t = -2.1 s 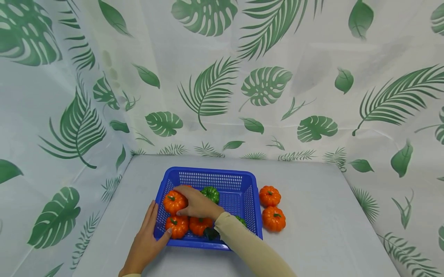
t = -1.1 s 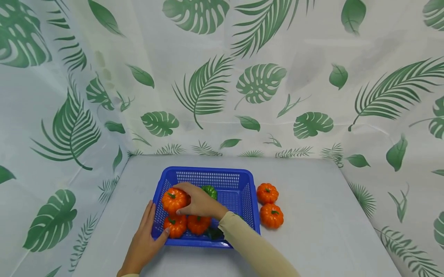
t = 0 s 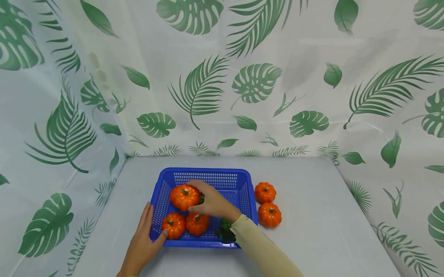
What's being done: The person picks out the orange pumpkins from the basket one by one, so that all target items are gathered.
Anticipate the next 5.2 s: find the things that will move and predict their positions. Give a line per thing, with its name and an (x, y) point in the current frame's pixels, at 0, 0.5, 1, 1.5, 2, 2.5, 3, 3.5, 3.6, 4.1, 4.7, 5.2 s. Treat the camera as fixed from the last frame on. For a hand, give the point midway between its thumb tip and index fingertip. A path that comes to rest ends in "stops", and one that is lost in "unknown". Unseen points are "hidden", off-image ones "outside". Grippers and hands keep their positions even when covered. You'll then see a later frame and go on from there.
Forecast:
orange pumpkin: (184, 197) (197, 194) (207, 191) (217, 190) (228, 189) (241, 183) (255, 181) (268, 181) (271, 181) (282, 180) (287, 186) (288, 190)
right hand: (194, 195) (203, 192) (215, 188) (224, 188) (236, 186) (249, 180) (262, 177) (277, 179) (279, 178) (290, 178) (296, 183) (297, 188)

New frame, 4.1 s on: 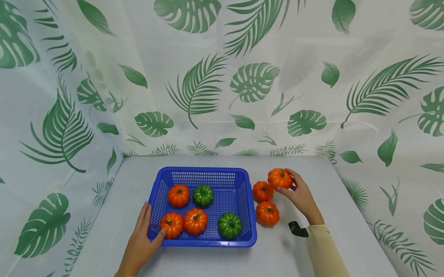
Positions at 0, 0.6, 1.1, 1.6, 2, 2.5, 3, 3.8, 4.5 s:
orange pumpkin: (280, 179) (285, 185) (286, 189) stops
right hand: (288, 177) (294, 182) (295, 187) (293, 189) (292, 189) (292, 187) (295, 182) (284, 173) (261, 172)

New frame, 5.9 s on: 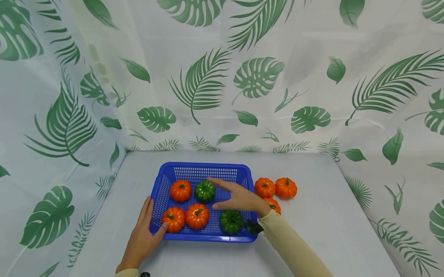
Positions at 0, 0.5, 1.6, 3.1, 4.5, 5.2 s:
orange pumpkin: (197, 216) (197, 216) (197, 216) (197, 214) (206, 200) (221, 195)
right hand: (217, 192) (211, 202) (202, 215) (204, 211) (212, 198) (227, 193)

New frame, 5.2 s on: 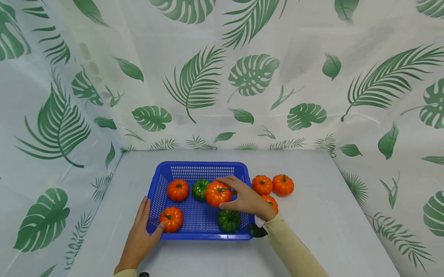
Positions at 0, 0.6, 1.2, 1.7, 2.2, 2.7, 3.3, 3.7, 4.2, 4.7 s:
orange pumpkin: (218, 194) (232, 192) (248, 189) (264, 189) (280, 193) (292, 198) (295, 203) (294, 205) (291, 205) (290, 205)
right hand: (224, 192) (238, 188) (255, 185) (271, 187) (286, 191) (298, 195) (302, 201) (301, 204) stops

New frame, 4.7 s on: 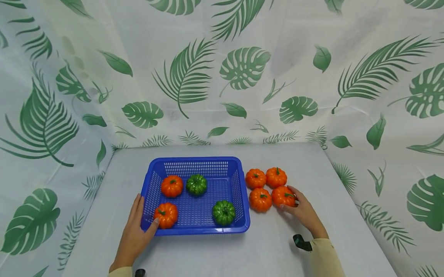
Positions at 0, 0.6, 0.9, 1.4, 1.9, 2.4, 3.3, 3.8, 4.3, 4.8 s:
right hand: (290, 195) (290, 195) (293, 191) (297, 182) (288, 176) (272, 171) (237, 167) (218, 172) (203, 177) (193, 185)

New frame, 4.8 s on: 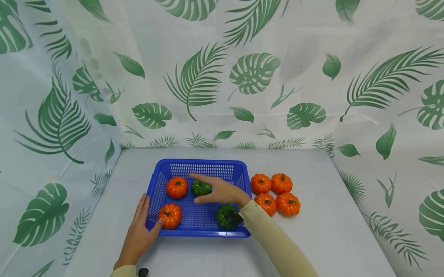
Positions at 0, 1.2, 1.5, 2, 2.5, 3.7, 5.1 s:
orange pumpkin: (170, 216) (170, 216) (170, 216) (170, 216) (171, 215) (181, 203) (205, 189)
right hand: (198, 187) (181, 207) (179, 211) (177, 214) (177, 214) (188, 201) (213, 187)

